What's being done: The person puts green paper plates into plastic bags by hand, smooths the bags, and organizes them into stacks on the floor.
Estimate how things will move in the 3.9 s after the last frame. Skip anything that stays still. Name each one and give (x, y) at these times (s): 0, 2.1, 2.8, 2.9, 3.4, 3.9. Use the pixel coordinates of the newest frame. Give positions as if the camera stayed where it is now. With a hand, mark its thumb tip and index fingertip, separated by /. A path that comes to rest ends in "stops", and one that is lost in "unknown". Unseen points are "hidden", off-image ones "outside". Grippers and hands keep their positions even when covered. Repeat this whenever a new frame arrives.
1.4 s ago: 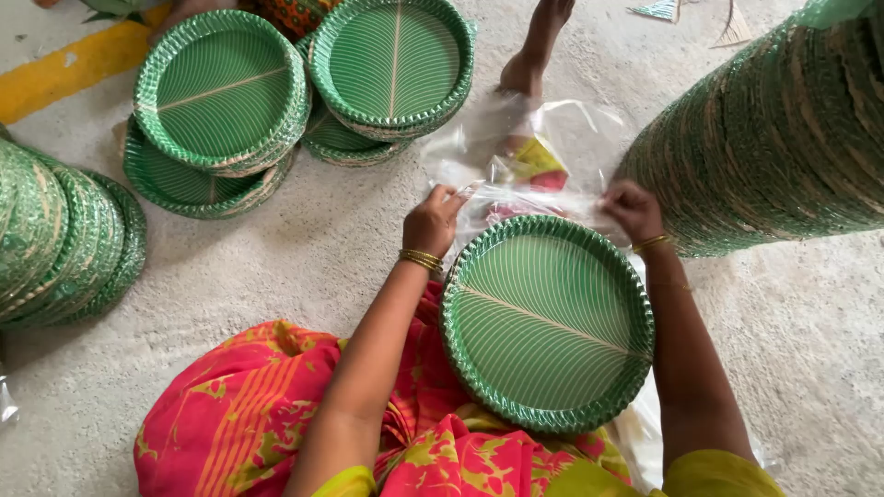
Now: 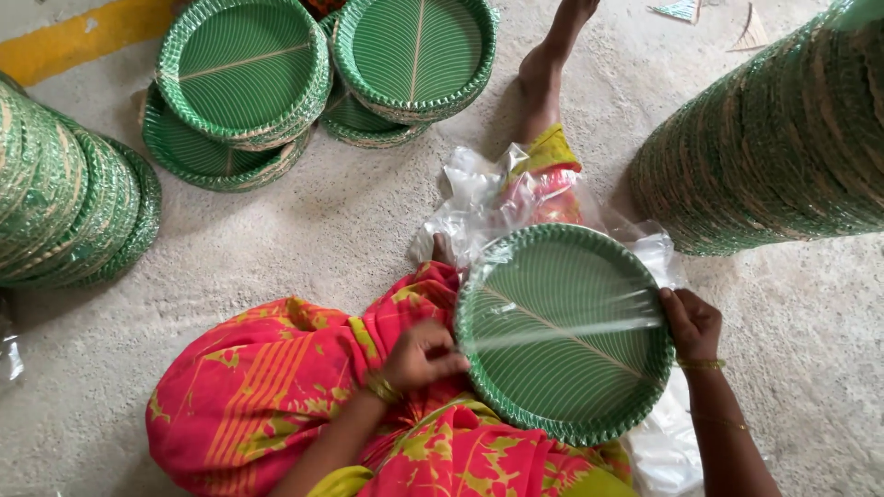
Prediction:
clear plastic bag: hidden hidden (513, 226) (496, 259) (436, 304) (473, 275)
left hand: (466, 363)/(447, 356) outside (437, 315)/(450, 303) (434, 309)/(449, 293) (404, 290)/(420, 271) (398, 271)/(390, 252)

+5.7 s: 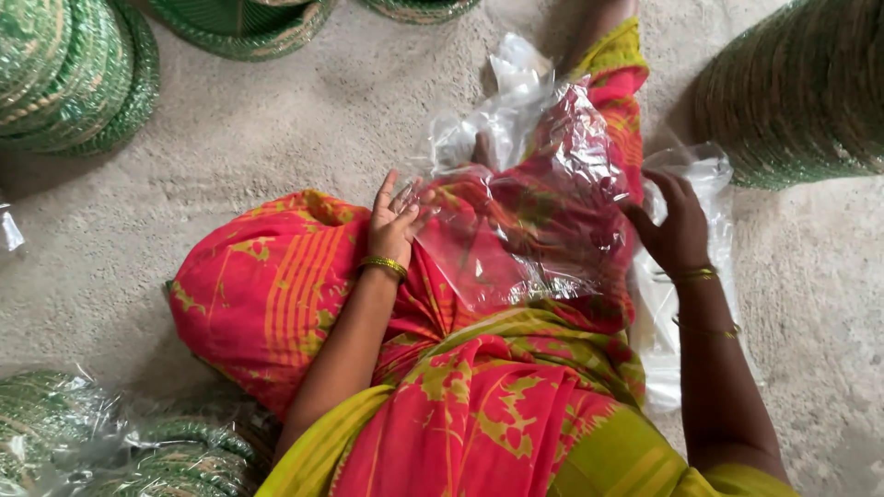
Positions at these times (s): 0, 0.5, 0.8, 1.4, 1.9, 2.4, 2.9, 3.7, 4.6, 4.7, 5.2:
clear plastic bag: (525, 228) (547, 202) (550, 249) (567, 240) (561, 225) (558, 228) (581, 204) (557, 176) (512, 197) (511, 201) (504, 188)
left hand: (416, 208)/(395, 173) (496, 241)/(506, 211) (549, 282)/(555, 228) (485, 270)/(511, 212) (481, 241)/(498, 232) (458, 226)/(460, 197) (474, 242)/(489, 232) (525, 245)/(516, 231) (502, 239)/(515, 240) (502, 243)/(514, 243) (477, 198)/(489, 193)
right hand: (624, 211)/(647, 176) (545, 266)/(558, 220) (623, 261)/(623, 241) (636, 175)/(638, 188) (641, 187)/(624, 185) (647, 209)/(638, 197) (667, 201)/(653, 197) (517, 222)/(514, 226) (531, 24)/(509, 43) outside/(479, 23) (502, 22)/(488, 34)

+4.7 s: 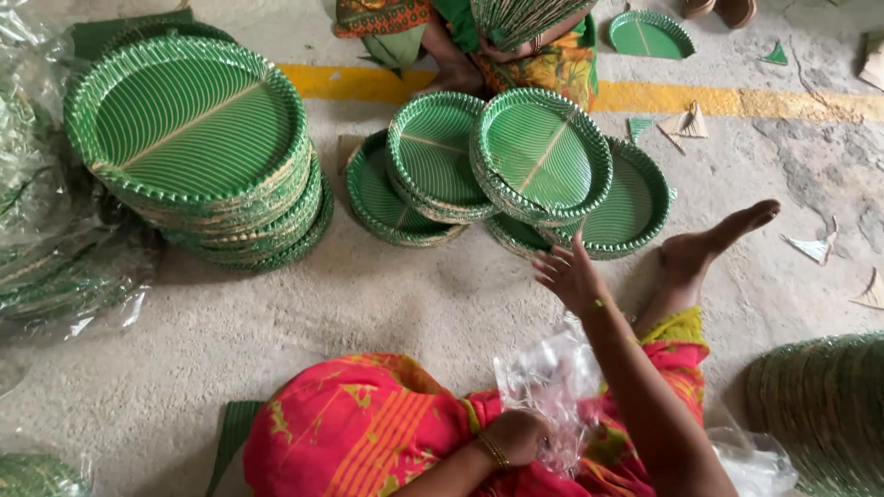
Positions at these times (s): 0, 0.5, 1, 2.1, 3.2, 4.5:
stack of green paper plates: (543, 155) (565, 186) (682, 435) (637, 451) stops
clear plastic bag: (550, 398) (543, 383) (535, 375) (561, 336) (676, 339) (618, 319)
left hand: (533, 437)/(545, 441) (515, 383)/(528, 383) (497, 349)/(499, 348) (535, 356)/(539, 346) (561, 309)/(559, 295) (550, 320)/(542, 333)
right hand: (582, 237)/(551, 248) (569, 253)/(555, 257) (729, 462)/(711, 450) (586, 346)/(585, 329) (782, 381)/(782, 381) (712, 374)/(704, 373)

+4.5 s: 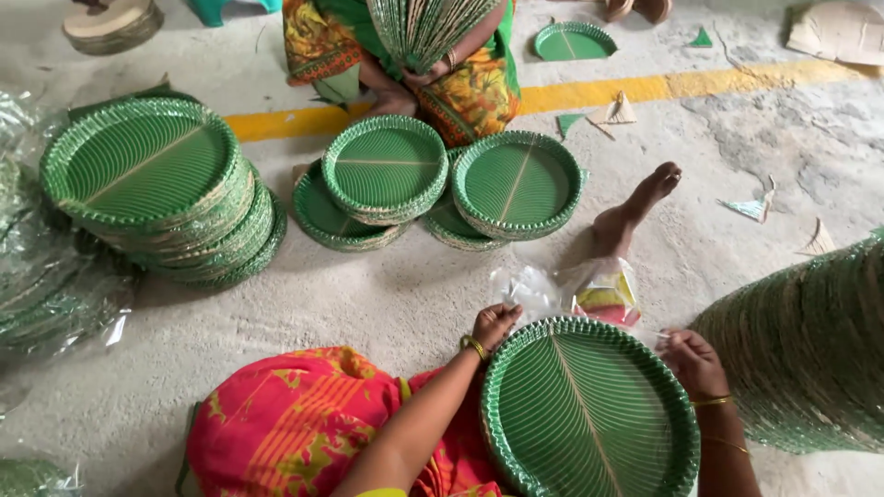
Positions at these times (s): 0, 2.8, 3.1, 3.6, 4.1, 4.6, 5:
stack of green paper plates: (590, 411) (521, 292) (84, 137) hidden hidden hidden hidden
clear plastic bag: (580, 301) (517, 287) (109, 137) hidden hidden hidden hidden
left hand: (518, 310)/(512, 323) (419, 301)/(423, 295) outside (300, 224)/(302, 224) (509, 314)/(519, 293) (491, 297)/(496, 295) (482, 368)/(483, 362)

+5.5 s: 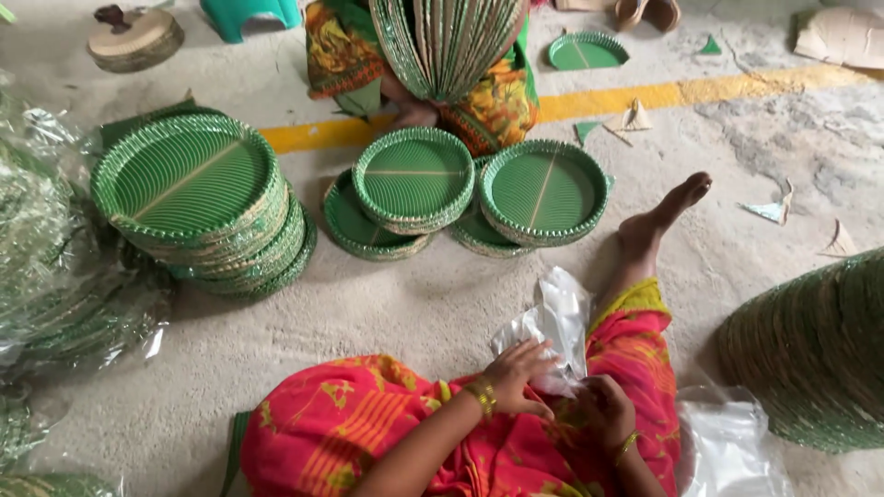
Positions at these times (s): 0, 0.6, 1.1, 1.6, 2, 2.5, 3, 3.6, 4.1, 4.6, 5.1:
clear plastic bag: hidden (567, 360) (571, 401) (549, 380) (549, 381) (546, 377) (544, 375) (534, 365) (427, 337) (426, 333) (474, 380)
left hand: (549, 418)/(557, 357) (557, 422)/(556, 374) (535, 406)/(548, 377) (531, 446)/(514, 374) (515, 397)/(494, 396) (505, 400)/(517, 396) (523, 420)/(514, 417) (340, 335)/(342, 341) (330, 337)/(327, 344) (351, 334)/(355, 323) (452, 399)/(459, 390)
right hand: (576, 391)/(580, 385) (584, 406)/(583, 406) (567, 452)/(571, 430) (540, 441)/(533, 409) (560, 423)/(597, 389) (529, 442)/(529, 402) (522, 441)/(531, 401) (753, 349)/(743, 358) (525, 324)/(533, 322) (518, 336)/(524, 325) (523, 333)/(513, 320)

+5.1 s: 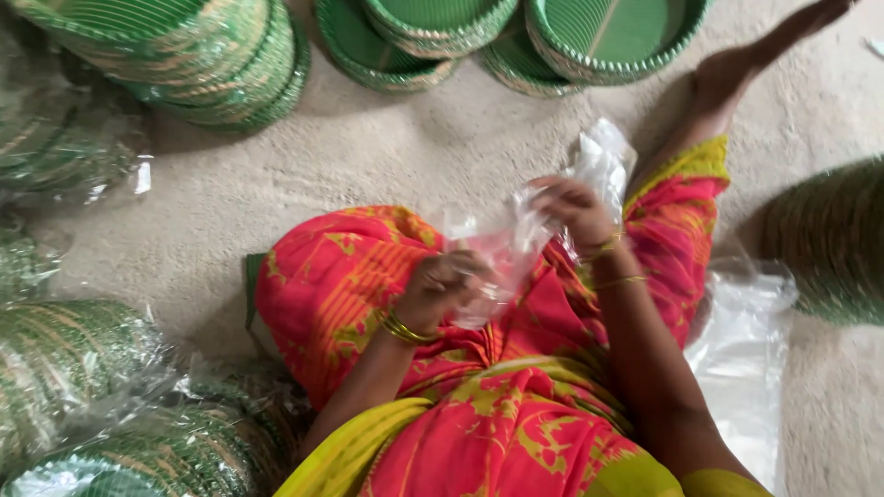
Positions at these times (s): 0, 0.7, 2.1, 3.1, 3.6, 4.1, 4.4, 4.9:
stack of green paper plates: (615, 28) (615, 28) (615, 28) (615, 28) (615, 28) (625, 29) (642, 79) (674, 320)
clear plastic bag: (495, 255) (654, 339) (585, 283) (599, 283) (509, 226) (505, 216) (514, 192) (548, 184)
bunch of clear plastic bags: hidden (769, 322) (589, 183) stops
left hand: (472, 278)/(480, 269) (582, 363)/(592, 361) (522, 236)/(530, 214) (637, 303)/(634, 289) (438, 174)/(446, 179) (492, 216)/(485, 198) (504, 218)/(491, 201) (521, 158)/(530, 157)
right hand: (553, 207)/(544, 191) (719, 369)/(726, 358) (714, 284)/(707, 284) (653, 301)/(653, 308) (648, 272)/(648, 274) (634, 97)/(629, 107) (671, 169)/(673, 166) (735, 361)/(720, 359)

